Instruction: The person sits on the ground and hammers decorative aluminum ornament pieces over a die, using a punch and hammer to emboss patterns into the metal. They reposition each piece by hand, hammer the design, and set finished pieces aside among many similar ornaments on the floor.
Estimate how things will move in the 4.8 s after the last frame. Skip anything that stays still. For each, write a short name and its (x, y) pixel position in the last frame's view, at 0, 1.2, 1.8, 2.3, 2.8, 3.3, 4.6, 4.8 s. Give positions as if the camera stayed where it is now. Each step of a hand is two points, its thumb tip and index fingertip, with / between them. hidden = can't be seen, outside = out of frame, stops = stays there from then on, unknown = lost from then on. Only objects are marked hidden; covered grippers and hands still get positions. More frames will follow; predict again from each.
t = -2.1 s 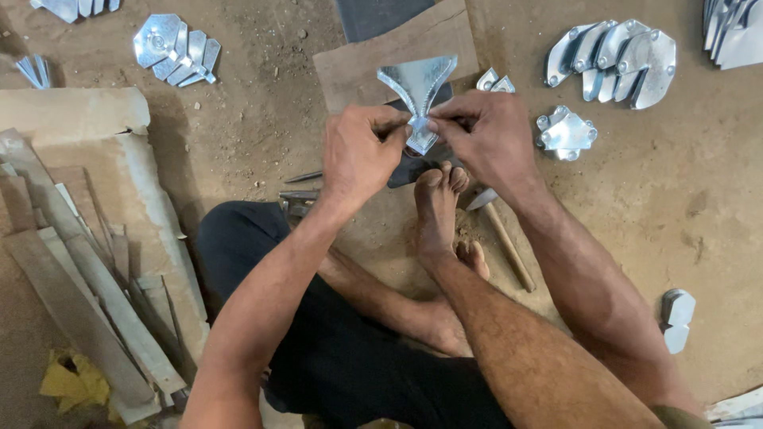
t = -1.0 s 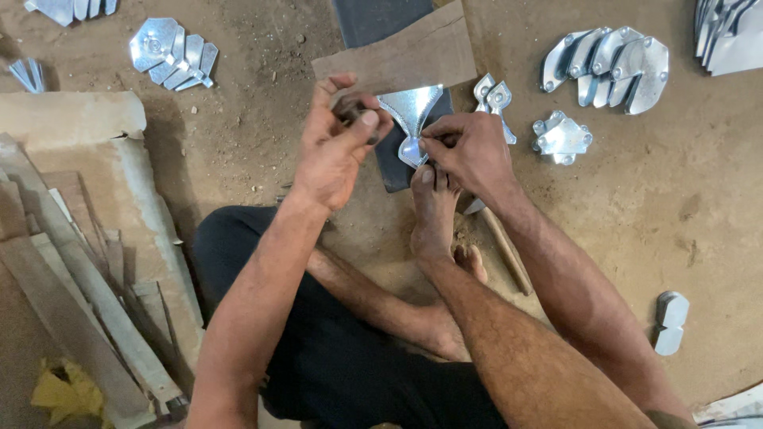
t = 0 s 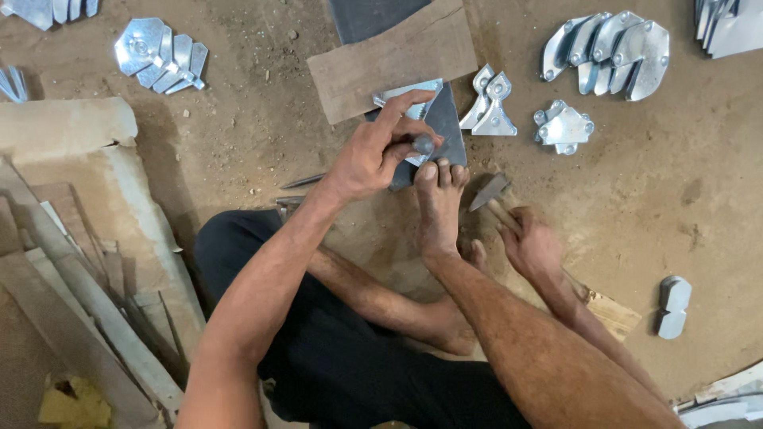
wooden-handled hammer: (498, 207) (545, 220) (540, 222) (496, 192) (466, 170) (476, 185) (533, 202) (492, 163)
left hand: (409, 148)/(429, 95) (408, 144)/(415, 79) stops
right hand: (499, 222)/(511, 212) (499, 229)/(509, 231) (500, 214)/(506, 224) (504, 222)/(504, 228) (499, 222)/(507, 230) (494, 220)/(502, 238) (508, 227)/(518, 235) (513, 217)/(515, 242)

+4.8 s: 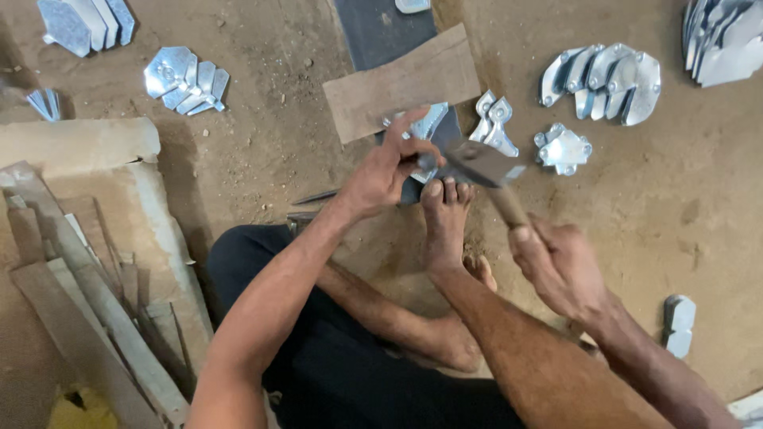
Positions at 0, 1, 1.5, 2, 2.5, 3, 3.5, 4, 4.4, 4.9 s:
flared aluminum ornament with spade tip: (423, 126) (421, 161) (415, 135) (417, 150) (419, 140) (418, 142) (414, 151) (417, 152) (417, 152) (415, 146)
short steel punch: (426, 161) (393, 164) (375, 166) hidden hidden hidden hidden hidden hidden (430, 156)
wooden-handled hammer: (495, 182) (508, 242) stops
left hand: (413, 166)/(424, 105) (437, 133)/(446, 134) (407, 143)/(401, 134) (406, 152)/(403, 145) (407, 148)/(402, 140) (403, 148)/(401, 140) (402, 157)/(400, 149) (405, 159)/(403, 154) (409, 161)/(405, 152) (426, 162)/(444, 140)
right hand: (516, 235)/(518, 259) (520, 216)/(525, 205) (419, 141)/(426, 130) (435, 157)/(439, 150) (437, 146)/(442, 135) (434, 147)/(439, 138) (425, 154)/(429, 145) (428, 153)/(434, 144) (428, 156)/(433, 148) (434, 155)/(438, 147)

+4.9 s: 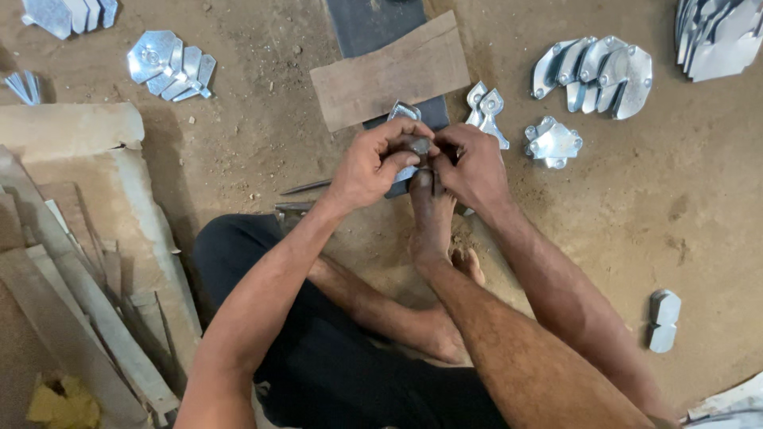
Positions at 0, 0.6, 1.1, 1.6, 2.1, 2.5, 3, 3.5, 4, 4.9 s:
flared aluminum ornament with spade tip: (405, 137) (410, 161) (407, 160) (410, 159) (410, 160) (407, 127) (406, 162) (408, 161) stops
wooden-handled hammer: (466, 211) (511, 214) (524, 215) (541, 223) (521, 208) (460, 181) (497, 206) (535, 253) (504, 214) (535, 220)
left hand: (416, 153)/(434, 131) (404, 162)/(427, 119) (406, 160)/(419, 101) (402, 156)/(410, 96) (404, 158)/(413, 105) (401, 159)/(417, 109) (405, 160)/(418, 111) (407, 152)/(414, 100) (406, 155)/(412, 98) (406, 155)/(408, 94)
right hand: (425, 146)/(429, 138) (518, 247)/(517, 250) (497, 231)/(502, 222) (504, 233)/(509, 242) (506, 232)/(509, 237) (503, 234)/(507, 251) (488, 231)/(480, 213) (445, 185)/(448, 163) (418, 166)/(422, 149) (528, 246)/(518, 229)

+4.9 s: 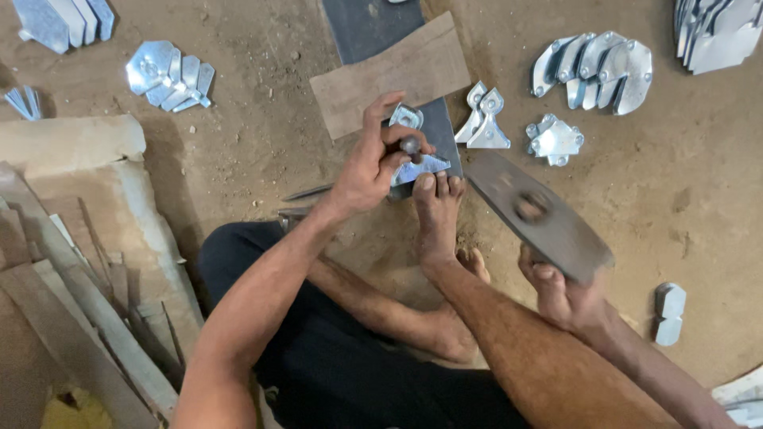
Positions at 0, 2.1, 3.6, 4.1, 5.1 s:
flared aluminum ornament with spade tip: (412, 163) (497, 122) stops
flared aluminum ornament with spade tip: hidden (388, 3) (413, 119) (410, 130) (408, 129)
wooden-handled hammer: (539, 219) (496, 234) stops
left hand: (407, 158)/(408, 98) (393, 34)/outside (403, 150)/(403, 140) (402, 152)/(403, 142) (386, 146)/(379, 128)
right hand: (533, 246)/(522, 230) (567, 424)/outside (425, 146)/(426, 133) (422, 148)/(421, 137) (419, 153)/(422, 142)

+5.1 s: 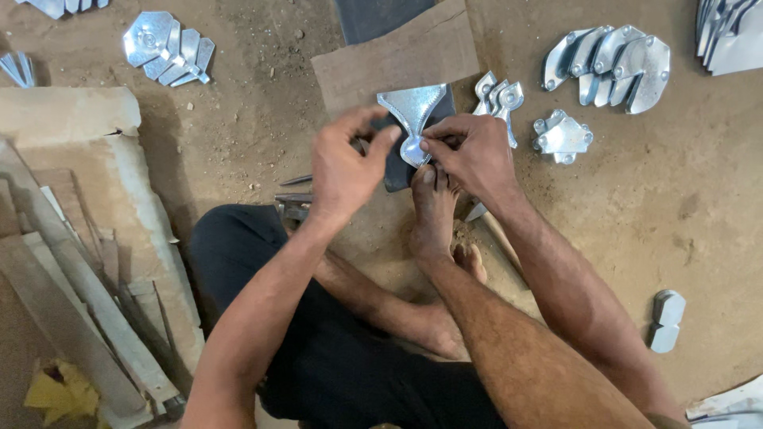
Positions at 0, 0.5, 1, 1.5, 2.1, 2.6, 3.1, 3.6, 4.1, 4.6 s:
short steel punch: hidden (416, 128) (424, 147) (423, 152) (424, 148) (413, 138) (415, 140) (417, 141) (419, 143) (412, 135)
wooden-handled hammer: (495, 232) (495, 232) (489, 219) (508, 184) (530, 214) (531, 195) (467, 191) (469, 173) (554, 238) (506, 179)
left hand: (388, 133)/(383, 114) (420, 138)/(431, 109) (412, 150)/(435, 119) (412, 154)/(429, 113) (413, 150)/(425, 101) (412, 146)/(421, 89) (411, 145)/(420, 96) (412, 146)/(426, 97) (412, 145)/(416, 90) (411, 140)/(414, 85)
right hand: (423, 142)/(426, 131) (430, 142)/(430, 130) (447, 195)/(460, 171) (420, 162)/(426, 133) (414, 181)/(418, 156) (515, 232)/(514, 234) (496, 241)/(497, 235) (500, 230)/(501, 245) (515, 245)/(511, 248) (515, 236)/(516, 255)

